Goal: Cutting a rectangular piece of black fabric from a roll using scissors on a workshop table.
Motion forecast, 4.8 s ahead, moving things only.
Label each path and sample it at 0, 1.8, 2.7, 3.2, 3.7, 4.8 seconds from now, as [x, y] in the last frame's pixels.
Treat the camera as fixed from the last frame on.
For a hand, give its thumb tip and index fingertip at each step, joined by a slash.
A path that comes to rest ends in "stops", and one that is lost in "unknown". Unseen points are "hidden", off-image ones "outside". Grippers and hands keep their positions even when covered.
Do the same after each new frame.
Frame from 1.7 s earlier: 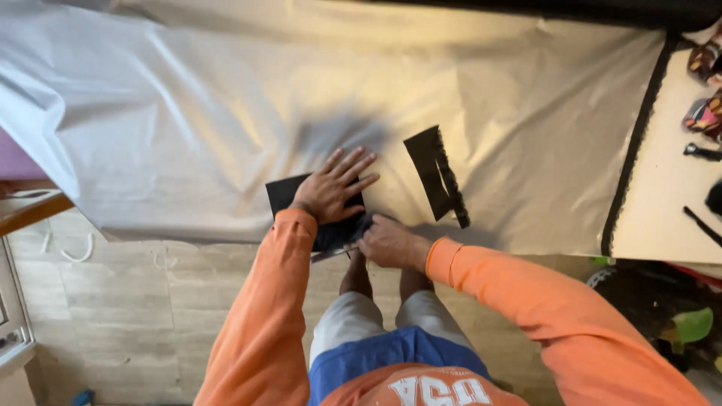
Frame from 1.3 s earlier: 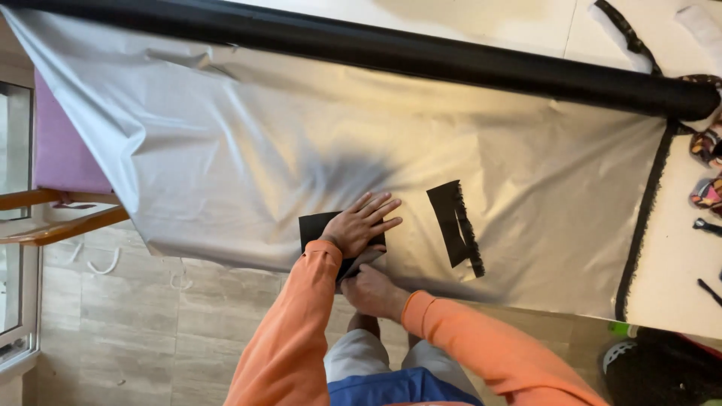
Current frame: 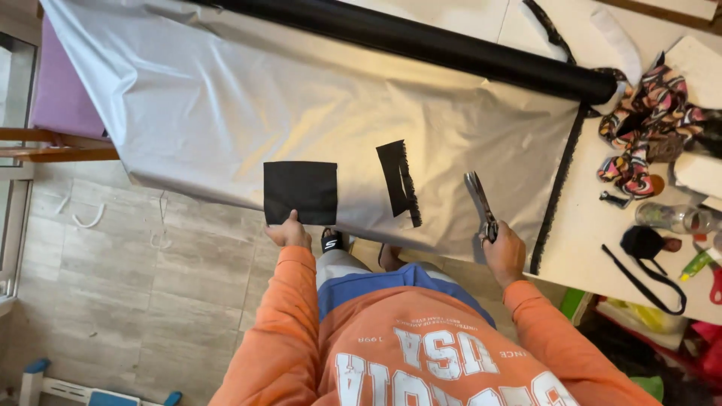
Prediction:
square black fabric piece: [300, 193] [230, 262] [401, 219] [463, 341] outside outside
left hand: [294, 209]/[263, 226] [250, 274]/[239, 281] [383, 253]/[374, 227] [441, 317]/[462, 310] outside outside
right hand: [482, 236]/[496, 224] [371, 263]/[374, 270] [464, 225]/[468, 206] outside outside outside

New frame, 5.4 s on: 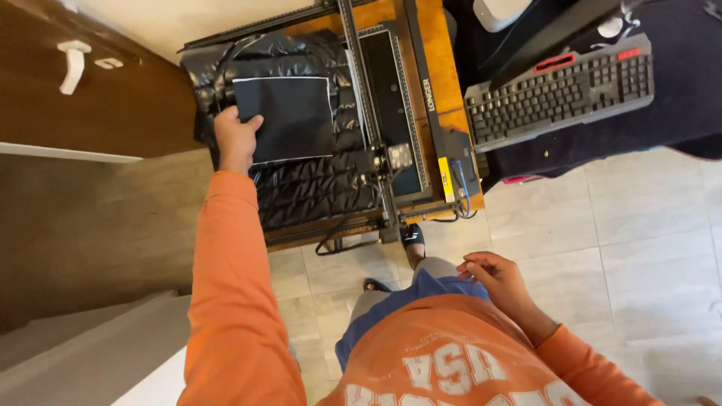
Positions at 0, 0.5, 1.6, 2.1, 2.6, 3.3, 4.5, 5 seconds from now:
square black fabric piece: [285, 118] [260, 112] outside outside outside outside stops
left hand: [261, 114]/[252, 106] [248, 132]/[235, 133] outside outside outside outside outside outside
right hand: [468, 267]/[464, 260] [458, 243]/[455, 236] outside outside outside outside outside outside

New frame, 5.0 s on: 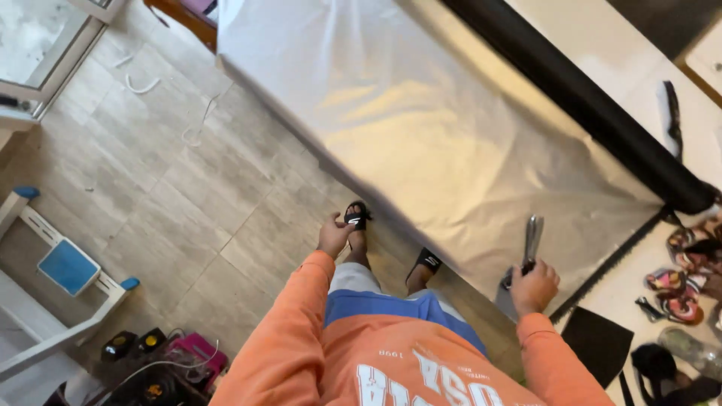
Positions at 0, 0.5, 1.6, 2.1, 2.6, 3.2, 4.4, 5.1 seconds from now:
large metal scissors with black handles: [529, 254] [494, 313] [547, 337] [655, 260] [577, 195] [556, 262] [551, 312] [505, 164]
roll of black and silver fabric: [463, 130] [413, 109] [451, 106] [443, 84] [456, 79] [459, 79] [425, 111] [415, 107]
left hand: [354, 225]/[338, 214] [341, 153]/[319, 142] [299, 150]/[278, 122] outside outside [364, 83]/[356, 91] [338, 125]/[328, 121] [336, 131]/[327, 127]
right hand: [514, 266]/[538, 259] [502, 302]/[501, 308] [533, 318]/[534, 326] [641, 242]/[652, 252] [569, 183]/[573, 180] [554, 240]/[549, 250] [542, 291]/[546, 304] [516, 162]/[519, 160]

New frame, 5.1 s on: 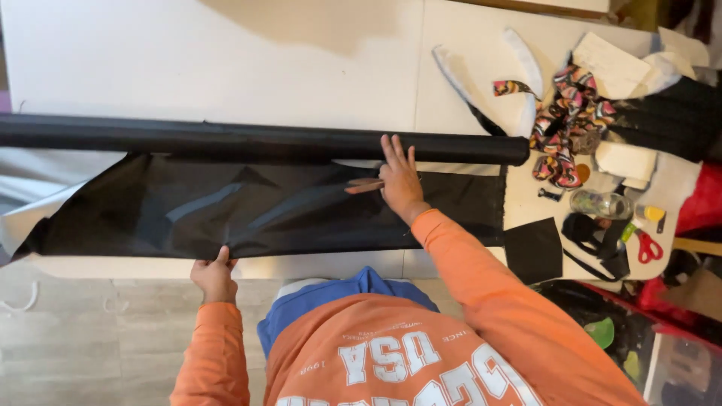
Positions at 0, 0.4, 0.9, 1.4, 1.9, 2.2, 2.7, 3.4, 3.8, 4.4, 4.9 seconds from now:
large metal scissors with black handles: [375, 185] [386, 114] [383, 88] [421, 262] [446, 276] [443, 281] [424, 289] [520, 208] [525, 212] [530, 225] [515, 221]
roll of black and silver fabric: [271, 180] [258, 160] [263, 161] [283, 158] [313, 153] [315, 153] [317, 153] [342, 161] [345, 159] stops
left hand: [224, 246]/[214, 248] [235, 240]/[225, 243] [237, 240]/[228, 243] [234, 232]/[220, 238] [244, 223]/[224, 228] [251, 217]/[237, 221] [274, 218]/[260, 220] [280, 223]/[261, 228] [284, 224]/[270, 226] [283, 224]/[276, 225] [288, 220]/[278, 224]
right hand: [382, 178]/[383, 174] [390, 119]/[393, 111] [373, 95]/[389, 92] [411, 261]/[421, 268] [431, 271]/[444, 282] [426, 280]/[438, 289] [412, 315]/[412, 298] [505, 215]/[509, 218] [508, 223]/[511, 226] [511, 231]/[514, 235] [498, 230]/[504, 232]

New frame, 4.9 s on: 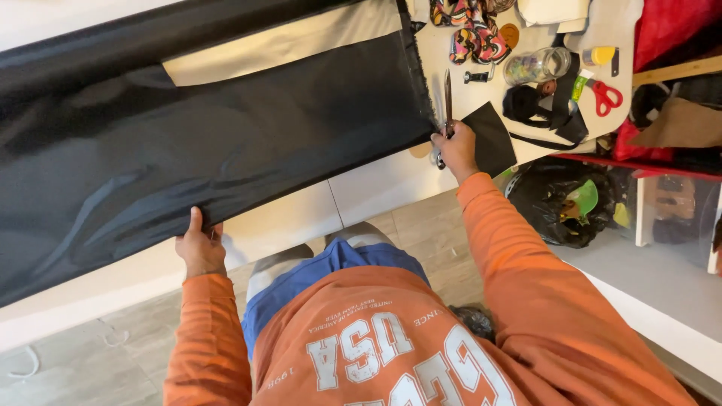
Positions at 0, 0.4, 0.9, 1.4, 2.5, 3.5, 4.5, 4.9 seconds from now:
large metal scissors with black handles: [447, 118] [451, 118] [451, 126] [369, 233] [147, 183] [133, 182] [64, 112] [137, 57]
roll of black and silver fabric: [214, 118] [218, 119] [215, 117] [193, 124] [59, 154] outside [36, 156] [91, 149]
left hand: [195, 210]/[188, 217] [197, 210]/[187, 217] [199, 206]/[188, 217] [205, 203]/[197, 209] [21, 322]/outside outside [113, 251]/[114, 247] [113, 274]/[113, 272]
right hand: [432, 136]/[439, 135] [432, 133]/[440, 136] [431, 140]/[436, 148] [375, 272]/[361, 248] [149, 192]/[146, 179] [153, 178]/[123, 164] [102, 112]/[55, 91] [164, 69]/[142, 32]

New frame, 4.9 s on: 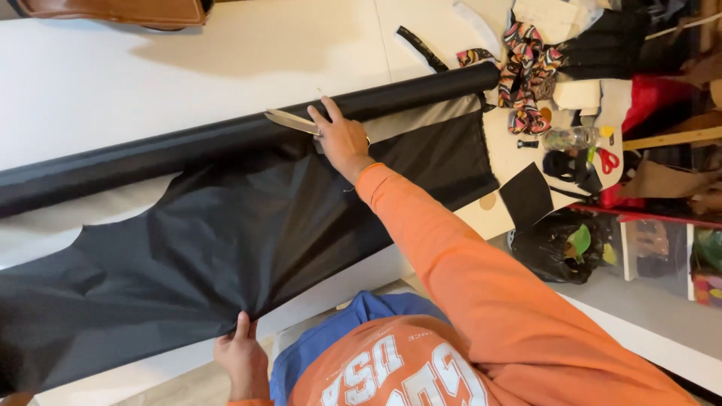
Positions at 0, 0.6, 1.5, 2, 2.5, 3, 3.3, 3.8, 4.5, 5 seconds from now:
large metal scissors with black handles: [302, 125] [308, 123] [505, 198] [505, 202] [508, 206] [508, 207] [477, 203] [467, 176] stops
roll of black and silver fabric: [259, 197] [291, 204] [353, 212] [358, 214] [357, 212] [358, 212] [371, 211] [371, 206] [371, 203] [365, 202]
left hand: [241, 314]/[238, 312] [241, 326]/[232, 325] [288, 296]/[278, 302] [301, 290]/[290, 299] [302, 286]/[288, 294] [301, 287]/[287, 296] [308, 285]/[296, 294] [320, 286]/[316, 300] [297, 283]/[293, 283] [249, 311]/[247, 314]
right hand: [321, 135]/[312, 107] [316, 136]/[326, 126] [492, 206]/[501, 208] [494, 212]/[500, 214] [497, 219]/[502, 219] [501, 217]/[509, 217] [485, 214]/[487, 213] [469, 187]/[480, 190] stops

